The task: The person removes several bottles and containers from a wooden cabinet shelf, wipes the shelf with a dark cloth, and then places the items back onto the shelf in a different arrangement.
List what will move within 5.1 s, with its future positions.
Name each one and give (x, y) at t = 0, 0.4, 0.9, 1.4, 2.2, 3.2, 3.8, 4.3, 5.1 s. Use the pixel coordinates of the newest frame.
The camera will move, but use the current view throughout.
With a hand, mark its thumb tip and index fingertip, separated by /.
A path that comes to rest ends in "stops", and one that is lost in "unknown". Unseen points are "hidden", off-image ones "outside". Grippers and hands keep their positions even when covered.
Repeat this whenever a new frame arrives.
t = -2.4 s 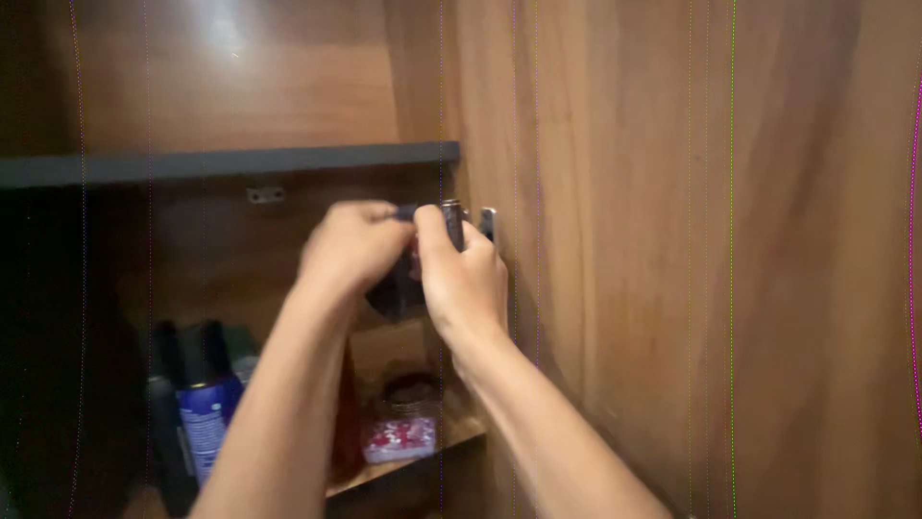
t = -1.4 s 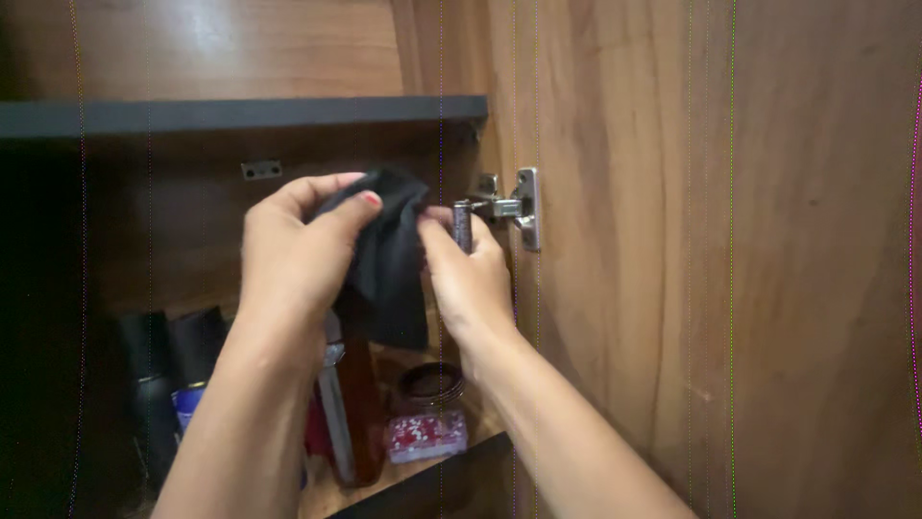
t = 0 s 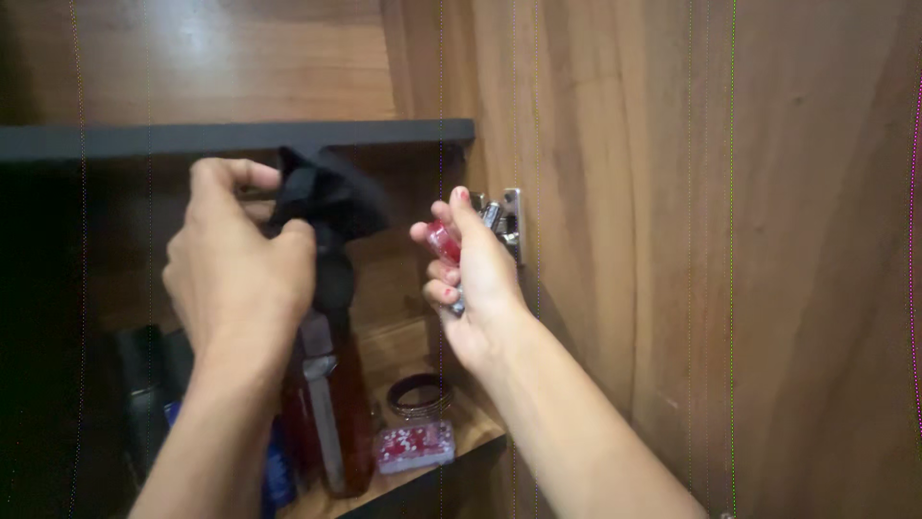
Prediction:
black cloth: (323, 205) (422, 296) (435, 220) (425, 240) (420, 303) (430, 283) (412, 285) (429, 261) (368, 54)
slim dark cosmetic pen: (474, 259) (467, 263) (454, 281) (469, 292) (449, 237) (382, 224) (350, 214) (350, 190) outside
small round red container: (442, 241) (434, 245) (432, 247) (372, 224) (375, 252) (307, 229) (273, 245) (271, 190) outside
left hand: (298, 227)/(267, 185) (410, 261)/(409, 228) (445, 254)/(434, 247) (355, 197)/(363, 207) (434, 250)/(424, 243) (366, 214)/(351, 198) (310, 220)/(308, 206) (316, 163)/(303, 140) outside
right hand: (459, 188)/(438, 212) (437, 196)/(418, 230) (459, 209)/(421, 236) (479, 226)/(449, 245) (502, 202)/(458, 226) (425, 214)/(431, 238) (435, 198)/(415, 218) (435, 213)/(421, 217) (346, 53)/(375, 68)

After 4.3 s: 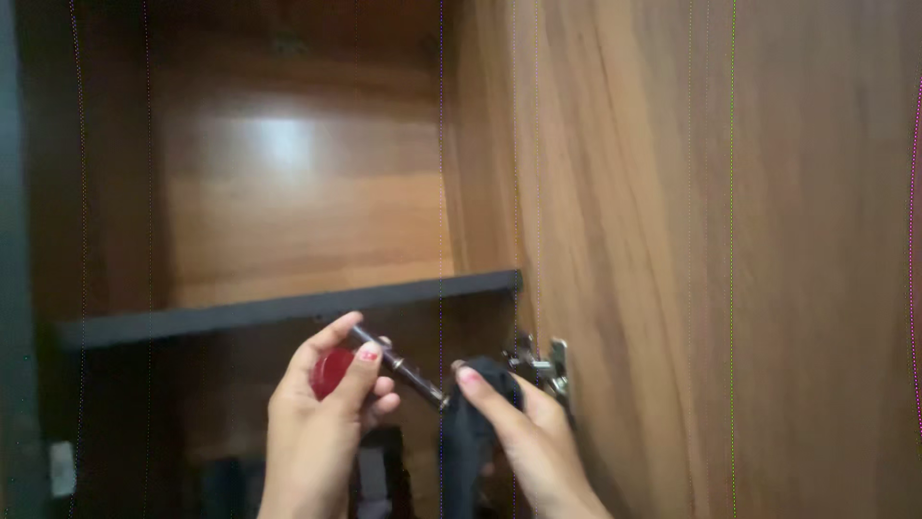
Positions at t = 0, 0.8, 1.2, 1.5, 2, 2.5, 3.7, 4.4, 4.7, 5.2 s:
black cloth: (470, 425) (417, 245) (397, 252) (404, 256) stops
slim dark cosmetic pen: (399, 366) (211, 200) (208, 239) (211, 261) (181, 255) (186, 255) (198, 243) (236, 286) (239, 288) (231, 286)
small round red container: (333, 372) (158, 172) (166, 200) (161, 224) (164, 218) hidden hidden hidden hidden hidden
left hand: (372, 348)/(361, 321) (192, 182)/(184, 162) (202, 212)/(205, 196) (186, 234)/(181, 226) (167, 229)/(159, 205) (196, 247)/(171, 204) (199, 267)/(177, 208) (211, 283)/(222, 237) (240, 267)/(225, 243) (188, 260)/(173, 268)
right hand: (475, 381)/(461, 377) (400, 250)/(422, 250) (361, 250)/(393, 242) (360, 248)/(394, 255) (359, 259)/(402, 258) (357, 259)/(401, 254) (365, 261)/(403, 258) stops

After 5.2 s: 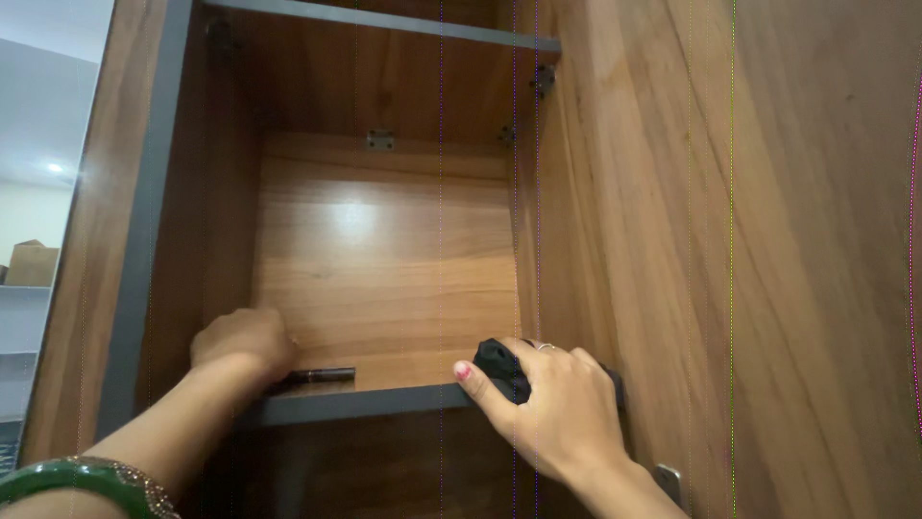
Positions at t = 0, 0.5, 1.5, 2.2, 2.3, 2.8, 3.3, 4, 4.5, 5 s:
black cloth: (500, 369) (502, 369) (504, 367) (505, 371) (504, 370) (503, 372) (502, 371) (503, 398) outside outside
slim dark cosmetic pen: (317, 375) (317, 375) (317, 375) (317, 375) (317, 375) (338, 378) hidden hidden hidden hidden
left hand: (288, 343)/(273, 348) (275, 358)/(274, 353) (276, 370)/(274, 358) (279, 361)/(277, 362) (278, 357)/(276, 352) (329, 380)/(330, 374) (356, 378)/(352, 393) (340, 356)/(358, 358) (482, 488)/(447, 477) outside
right hand: (457, 366)/(491, 363) (462, 368)/(490, 354) (461, 366)/(491, 352) (462, 370)/(494, 354) (463, 369)/(493, 355) (460, 372)/(490, 360) (462, 370)/(491, 367) (473, 394)/(494, 384) (491, 492)/(427, 518) outside

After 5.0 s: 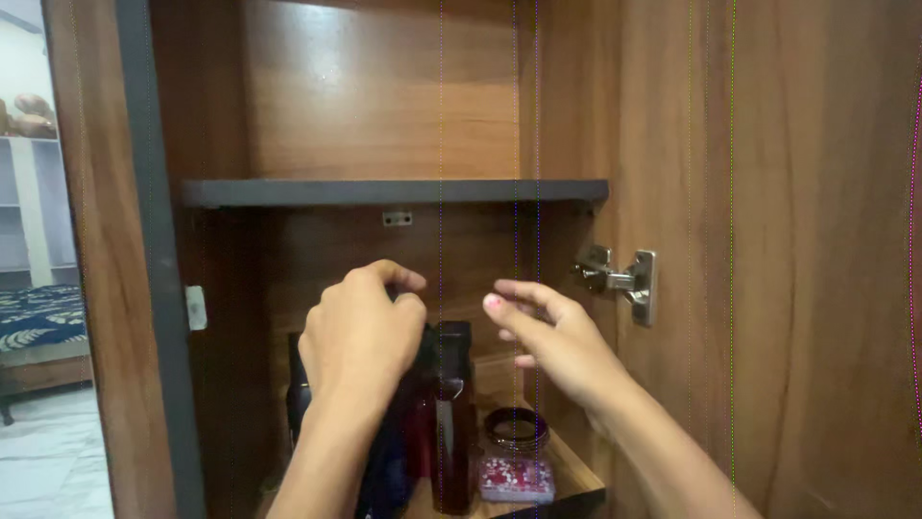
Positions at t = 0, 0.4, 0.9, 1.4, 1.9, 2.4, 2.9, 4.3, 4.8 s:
black cloth: (411, 396) (440, 442) (453, 443) (444, 438) (440, 404) (450, 351) (437, 309) (407, 176) (402, 192)
amber bottle with dark square cap: (452, 425) (452, 425) (465, 422) (479, 387) (499, 311) (495, 205) (466, 141) (455, 99) (461, 101)
left hand: (401, 305)/(410, 291) (470, 322)/(415, 301) (490, 357)/(436, 341) (488, 334)/(433, 293) (515, 296)/(462, 257) (498, 199)/(462, 203) (456, 133)/(452, 181) (452, 108)/(431, 127) (466, 124)/(424, 143)
right hand: (494, 303)/(500, 291) (477, 388)/(486, 339) (465, 448)/(474, 355) (478, 407)/(493, 308) (500, 338)/(519, 238) (487, 251)/(532, 164) (511, 216)/(487, 222) (595, 162)/(611, 183) (596, 171)/(609, 187)

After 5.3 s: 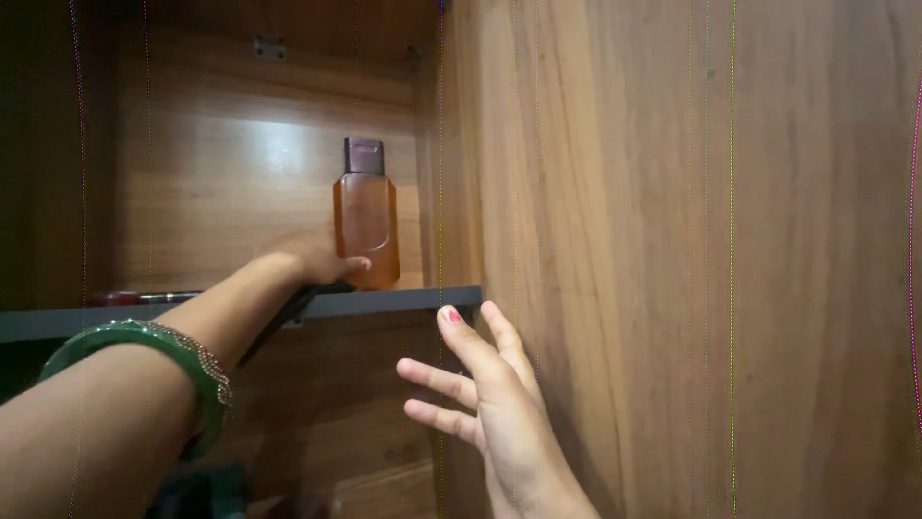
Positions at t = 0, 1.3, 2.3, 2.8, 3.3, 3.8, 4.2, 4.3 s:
black cloth: (288, 313) (378, 286) (407, 489) (424, 500) outside outside outside outside
amber bottle with dark square cap: (366, 219) (406, 220) (407, 233) stops
left hand: (368, 267)/(349, 247) (402, 283)/(368, 262) (428, 378)/(450, 384) outside outside outside (378, 486)/(390, 457) (379, 477)/(396, 476)
right hand: (451, 317)/(491, 311) (453, 334)/(475, 320) (409, 378)/(407, 382) (414, 486)/(424, 443) outside/(425, 490) outside/(425, 489) (398, 504)/(409, 471) (389, 506)/(397, 475)

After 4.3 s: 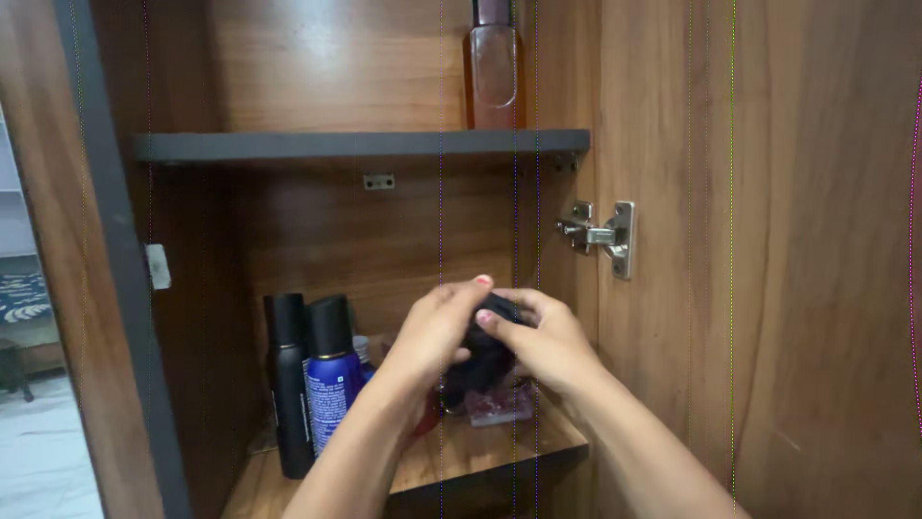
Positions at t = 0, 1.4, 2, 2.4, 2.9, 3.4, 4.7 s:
black cloth: (483, 353) (460, 378) (463, 394) (460, 428) (480, 418) (488, 361) (525, 244)
blue Fogg spray can: (333, 389) (333, 389) (360, 381) (389, 360) (419, 311) (458, 215) (362, 28)
left hand: (475, 290)/(486, 300) (373, 313)/(363, 281) (377, 341)/(352, 259) (399, 281)/(352, 212) (443, 259)/(367, 190) (491, 215)/(435, 178) (387, 43)/(358, 68)
right hand: (483, 316)/(487, 298) (471, 287)/(467, 295) (462, 329)/(479, 280) (432, 346)/(435, 293) (426, 350)/(421, 296) (441, 250)/(466, 176) (437, 139)/(440, 118)

